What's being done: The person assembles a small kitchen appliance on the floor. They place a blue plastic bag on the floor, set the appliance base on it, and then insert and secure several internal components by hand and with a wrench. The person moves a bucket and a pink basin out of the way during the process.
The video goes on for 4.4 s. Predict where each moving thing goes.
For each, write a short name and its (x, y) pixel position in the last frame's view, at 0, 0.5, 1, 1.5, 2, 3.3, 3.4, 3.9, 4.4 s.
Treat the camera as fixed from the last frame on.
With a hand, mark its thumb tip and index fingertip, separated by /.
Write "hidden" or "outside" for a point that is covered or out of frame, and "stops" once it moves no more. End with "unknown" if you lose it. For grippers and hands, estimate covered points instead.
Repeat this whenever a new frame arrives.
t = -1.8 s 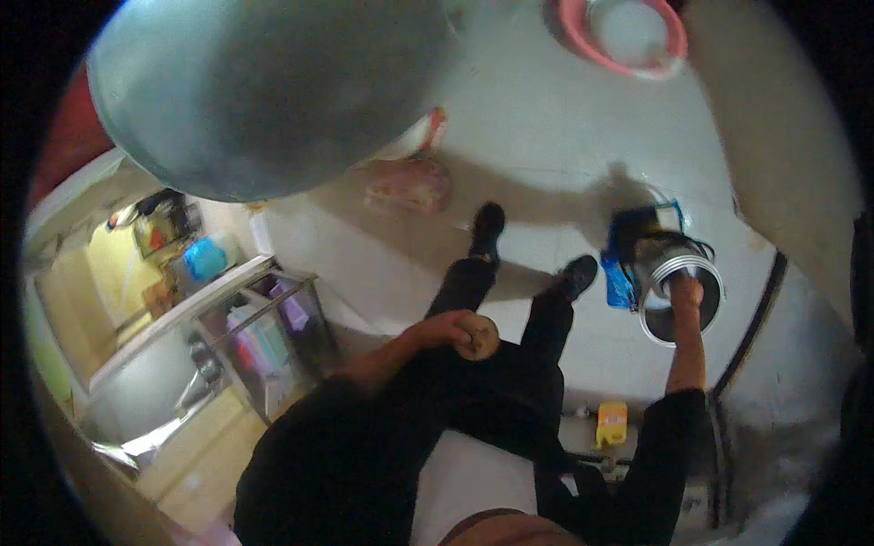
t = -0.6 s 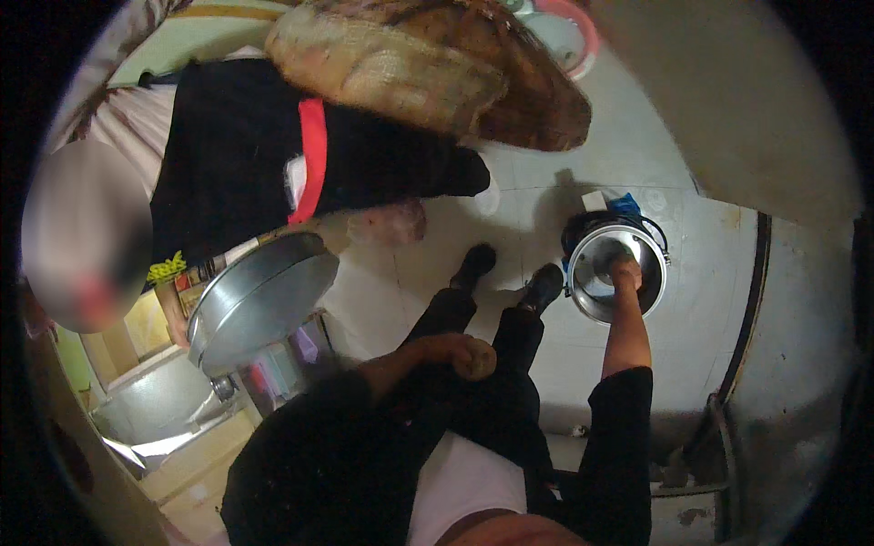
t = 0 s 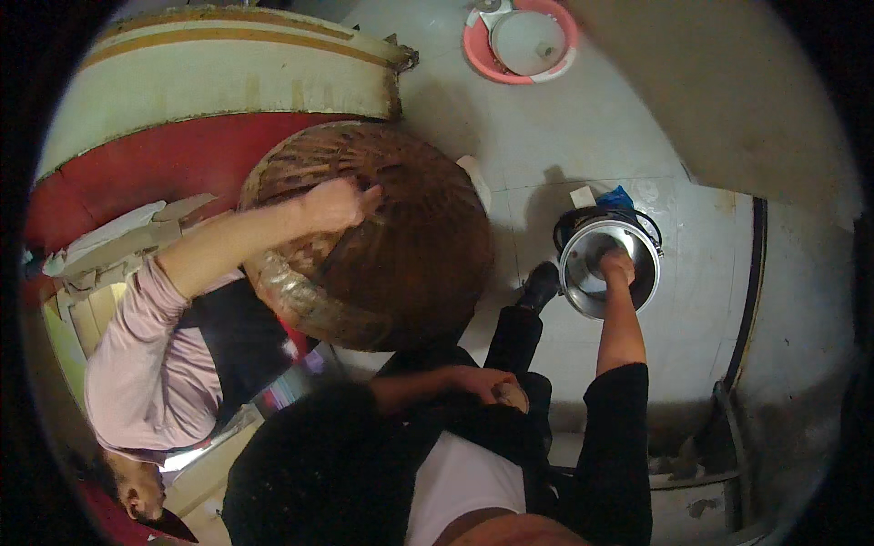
round metal-rimmed mesh filter basket: hidden hidden (298, 156) (298, 156) (333, 162) (335, 168) (336, 166) (369, 142) (409, 165)
beige grinding stone disc: (509, 397) (476, 345) (477, 353) (476, 324) (452, 304) (439, 300) (439, 300) (424, 302) (389, 296)
left hand: (494, 412)/(518, 391) (468, 349)/(487, 336) (468, 355)/(484, 345) (466, 330)/(484, 321) (442, 312)/(462, 293) (423, 303)/(454, 289) (424, 303)/(455, 291) (408, 296)/(442, 293) (369, 289)/(398, 288)
right hand: (606, 253)/(610, 254) (623, 258)/(629, 260) (653, 270)/(660, 265) (526, 214)/(528, 206) (341, 163)/(346, 157) (367, 149)/(378, 152) (371, 154)/(380, 156) (404, 165)/(408, 173) (423, 211)/(424, 220)

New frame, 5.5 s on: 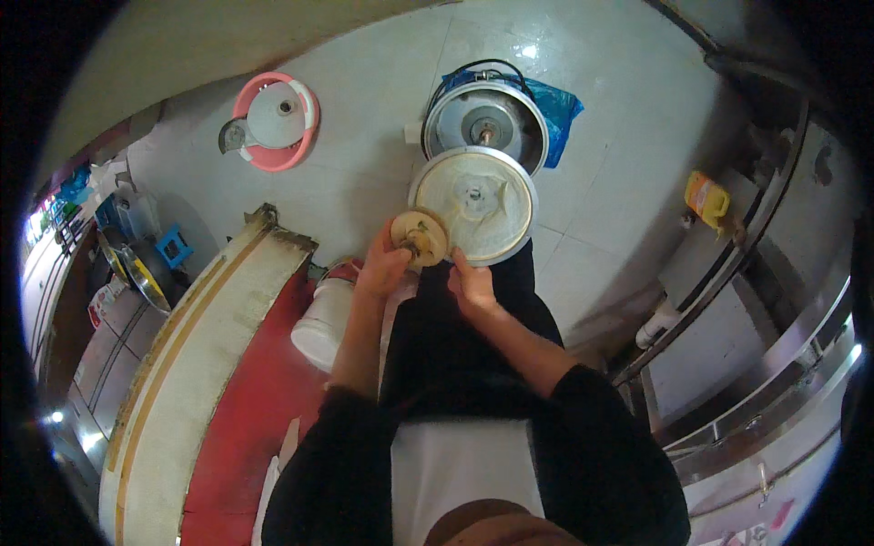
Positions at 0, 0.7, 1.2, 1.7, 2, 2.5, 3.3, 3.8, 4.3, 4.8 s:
round metal-rimmed mesh filter basket: (474, 205) (488, 189) (490, 184) (494, 199) (494, 198) (497, 188) (489, 134) stops
beige grinding stone disc: (419, 238) (434, 192) (434, 187) (442, 187) (438, 178) (413, 275) (455, 295) stops
small tan spindle collar: (414, 243) (433, 194) (433, 190) (439, 188) (434, 182) hidden hidden hidden hidden hidden
left hand: (409, 251)/(413, 215) (437, 206)/(424, 174) (437, 199)/(427, 166) (440, 200)/(434, 164) (430, 190)/(428, 155) (381, 279)/(405, 258) (433, 297)/(458, 282) (432, 295)/(455, 279) stops
right hand: (452, 250)/(451, 253) (486, 193)/(482, 184) (504, 189)/(504, 162) (538, 193)/(536, 189) (539, 194)/(536, 189) (545, 202)/(545, 201) (536, 144)/(537, 141) (541, 152)/(558, 154) (505, 135)/(504, 126) (515, 136)/(501, 115)

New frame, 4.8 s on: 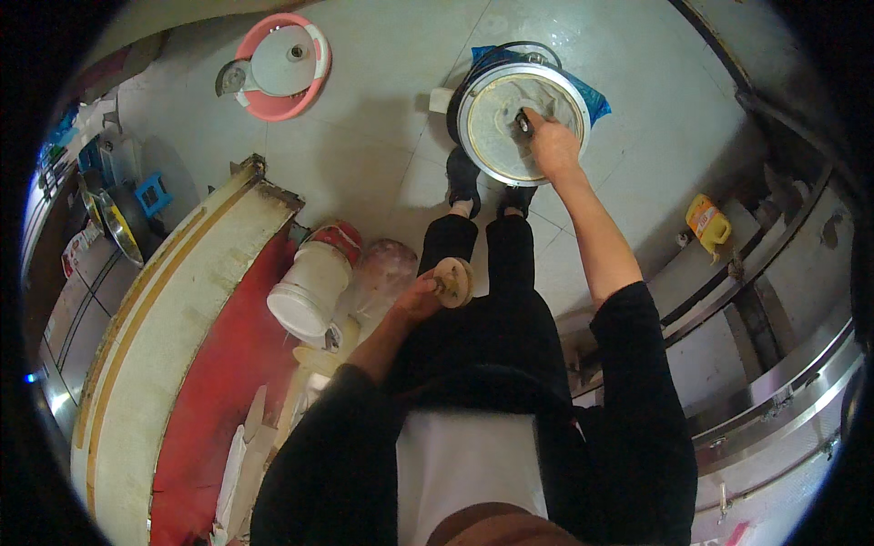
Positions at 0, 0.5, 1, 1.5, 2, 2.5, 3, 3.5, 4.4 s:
beige grinding stone disc: (453, 281) (453, 282) (461, 250) (477, 230) (496, 210) (520, 216) (523, 225) (500, 228) (528, 126)
small tan spindle collar: hidden hidden (457, 253) (472, 237) (487, 218) (412, 203) (443, 199) (457, 206) (472, 279)
small metal locking nut: hidden hidden (450, 259) (468, 243) (479, 231) (401, 217) (430, 211) (443, 213) (462, 281)
left hand: (432, 283)/(459, 267) (433, 282)/(457, 267) (444, 260)/(461, 234) (472, 251)/(472, 206) (484, 245)/(483, 224) (393, 211)/(399, 198) (409, 200)/(428, 189) (432, 205)/(447, 196) (474, 286)/(476, 279)
right hand: (540, 132)/(529, 106) (536, 131)/(523, 102) (518, 217)/(516, 203) (494, 246)/(493, 242) (508, 228)/(509, 229) (547, 235)/(543, 218) (551, 240)/(551, 223) (511, 241)/(518, 224) (527, 137)/(520, 150)

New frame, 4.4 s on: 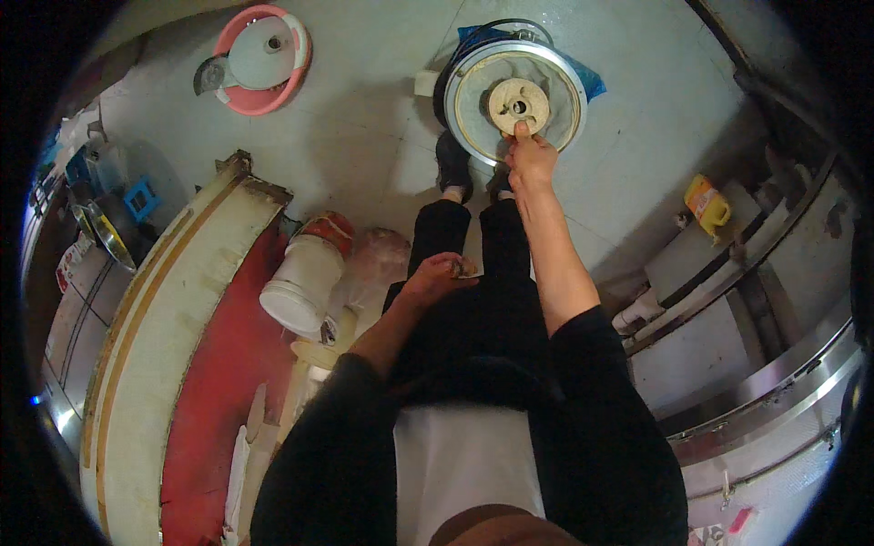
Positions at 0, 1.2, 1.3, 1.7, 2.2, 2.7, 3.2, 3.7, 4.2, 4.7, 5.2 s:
small tan spindle collar: (466, 268) (471, 273) (472, 274) (472, 274) (479, 220) (513, 105) stops
small metal locking nut: (456, 270) hidden hidden hidden (468, 227) (491, 212) (516, 197) (541, 181) (515, 108) stops
left hand: (469, 275)/(470, 267) (462, 273)/(471, 270) (466, 276)/(473, 272) (456, 268)/(470, 266) (451, 222)/(462, 212) (518, 118)/(510, 104) (512, 102)/(498, 90) (474, 94)/(453, 77) (468, 98)/(441, 81) stops
right hand: (519, 118)/(512, 132) (504, 103)/(509, 86) (503, 104)/(509, 87) (505, 101)/(511, 82) (524, 196)/(529, 180) (491, 278)/(490, 270) (498, 273)/(499, 268) (538, 182)/(527, 174) (521, 110)/(523, 105) (519, 109)/(519, 103) (519, 116)/(520, 104)

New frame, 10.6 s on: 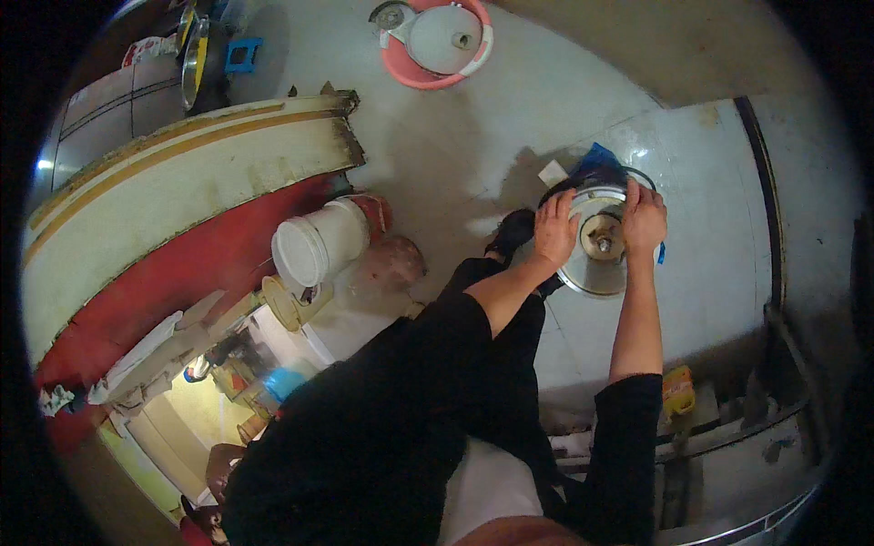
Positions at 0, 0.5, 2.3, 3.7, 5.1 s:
white plastic funnel hopper: (444, 38) (444, 38) (735, 544) hidden hidden
left hand: (577, 216)/(571, 190) (512, 94)/(508, 94) (476, 294)/(481, 282) (453, 232)/(458, 226) (563, 259)/(572, 251)
right hand: (635, 183)/(645, 184) (645, 198)/(644, 198) (745, 496)/(747, 495) (617, 272)/(615, 272) (598, 242)/(608, 248)

